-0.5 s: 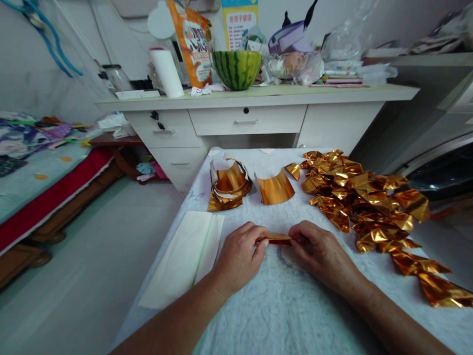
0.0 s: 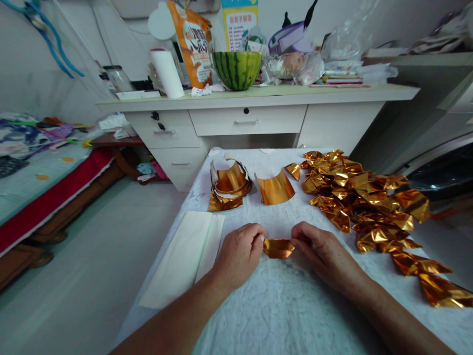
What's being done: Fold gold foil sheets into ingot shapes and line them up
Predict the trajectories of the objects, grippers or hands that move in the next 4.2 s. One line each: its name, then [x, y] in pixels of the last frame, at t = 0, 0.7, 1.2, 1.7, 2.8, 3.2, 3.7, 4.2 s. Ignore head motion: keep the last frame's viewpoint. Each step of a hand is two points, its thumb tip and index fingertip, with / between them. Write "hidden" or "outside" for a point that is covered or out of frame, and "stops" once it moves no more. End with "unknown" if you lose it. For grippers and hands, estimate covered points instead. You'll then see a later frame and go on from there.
folded gold foil ingot: [279, 248] [283, 244] [287, 243] [287, 246] [286, 251] [286, 252] [286, 254] [284, 243]
left hand: [261, 237]/[266, 242] [271, 238]/[271, 237] [272, 246]/[273, 239] [272, 250]/[270, 245] [272, 251]/[266, 248] [273, 250]/[265, 248] [276, 257]/[266, 250] [268, 250]/[270, 250]
right hand: [293, 241]/[296, 248] [296, 247]/[298, 243] [308, 247]/[300, 241] [307, 248]/[301, 243] [304, 251]/[304, 251] [302, 252]/[304, 255] [301, 253]/[304, 254] [299, 241]/[295, 235]

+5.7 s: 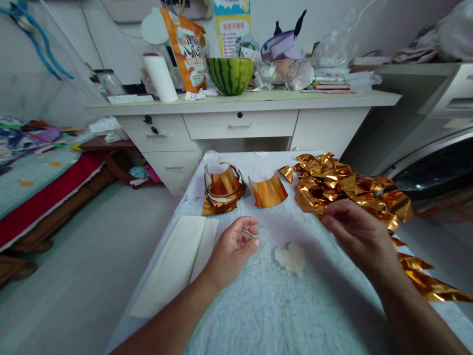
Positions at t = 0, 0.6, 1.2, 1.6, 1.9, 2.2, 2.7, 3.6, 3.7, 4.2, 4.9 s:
folded gold foil ingot: [311, 202] [359, 195] [347, 186] stops
gold foil sheet: [268, 192] [268, 192] [268, 192] [268, 192] [268, 192] [268, 192] [272, 188] [277, 211] [276, 212] [277, 212] [274, 229]
left hand: [260, 240]/[257, 225] [262, 243]/[261, 231] [262, 245]/[263, 237] [261, 245]/[263, 240] [261, 246]/[264, 239] [261, 246]/[264, 240] [261, 247]/[264, 243] [256, 234]/[246, 219] [253, 231]/[243, 214] [251, 230]/[249, 225] [248, 227]/[248, 226]
right hand: [323, 217]/[323, 216] [378, 203]/[377, 198] [348, 211]/[342, 206] [292, 211]/[294, 213] [284, 196]/[290, 195] [289, 191]/[291, 197] [295, 187]/[295, 196] [311, 210]/[309, 209] [310, 210]/[308, 211] [312, 212]/[311, 213] [320, 225]/[323, 226]

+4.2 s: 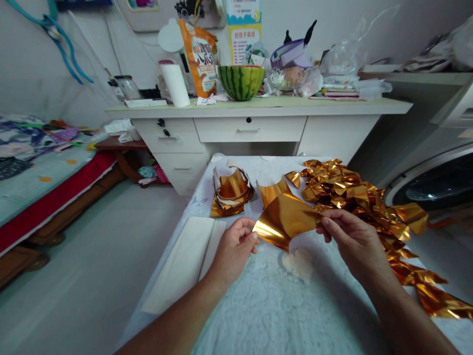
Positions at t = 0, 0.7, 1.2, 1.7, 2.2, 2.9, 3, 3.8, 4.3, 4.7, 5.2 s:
gold foil sheet: [286, 218] [283, 235] [280, 252] [286, 252] [287, 247] [285, 251] [285, 252] [285, 251] [285, 252] stops
left hand: [259, 234]/[257, 229] [256, 231]/[255, 230] [260, 237]/[258, 227] [267, 245]/[266, 233] [271, 246]/[266, 233] [267, 242]/[263, 247] [266, 242]/[263, 248] [265, 241]/[263, 248] [265, 240]/[262, 247] [265, 240]/[263, 248] [262, 246]/[264, 252]
right hand: [321, 219]/[320, 220] [329, 233]/[332, 233] [314, 247]/[313, 253] [301, 239]/[305, 242] [299, 232]/[303, 222] [296, 237]/[301, 244] [296, 237]/[301, 245] [295, 237]/[300, 245] [295, 238]/[299, 245] [295, 238]/[300, 246] [292, 243]/[295, 250]

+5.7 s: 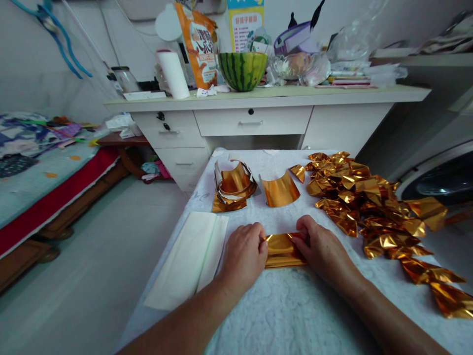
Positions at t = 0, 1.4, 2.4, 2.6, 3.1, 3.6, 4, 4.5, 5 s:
left hand: [260, 243]/[264, 240] [269, 267]/[274, 248] [264, 268]/[273, 248] [264, 268]/[274, 249] [278, 281]/[276, 263] [275, 263]/[276, 270] [272, 257]/[274, 265] [270, 257]/[270, 262] [267, 251]/[268, 258]
right hand: [297, 239]/[298, 234] [273, 262]/[287, 248] [312, 259]/[313, 241] [323, 258]/[316, 246] [300, 266]/[296, 266] [298, 266]/[294, 266] [297, 256]/[294, 264] [297, 251]/[297, 260] [297, 250]/[297, 255]

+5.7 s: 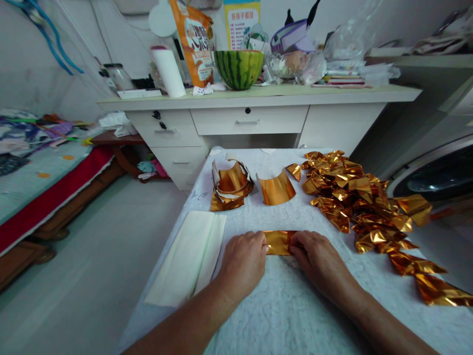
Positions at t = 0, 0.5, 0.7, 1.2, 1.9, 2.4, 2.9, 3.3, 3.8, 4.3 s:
right hand: [293, 246]/[290, 250] [292, 244]/[291, 250] [289, 250]/[286, 256] [278, 246]/[284, 253] [279, 248]/[281, 247] [281, 246]/[281, 249] [282, 248]/[282, 249] [281, 248]/[281, 249] [281, 247]/[279, 246] [278, 251]/[273, 254]

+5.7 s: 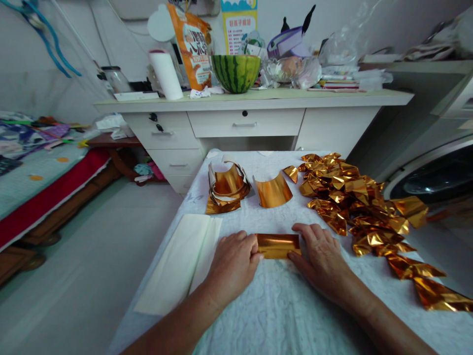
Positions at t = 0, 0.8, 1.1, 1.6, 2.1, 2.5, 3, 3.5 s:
left hand: [257, 255]/[254, 258] [258, 254]/[261, 257] [267, 254]/[267, 259] [255, 254]/[252, 253] [263, 253]/[266, 259] [263, 253]/[266, 259] [262, 254]/[265, 255] [260, 253]/[266, 227]
right hand: [294, 249]/[291, 231] [287, 258]/[282, 263] [284, 255]/[280, 261] [277, 254]/[281, 256] [281, 254]/[283, 251] [299, 252]/[301, 237] [300, 247]/[301, 245] [300, 249]/[301, 250]

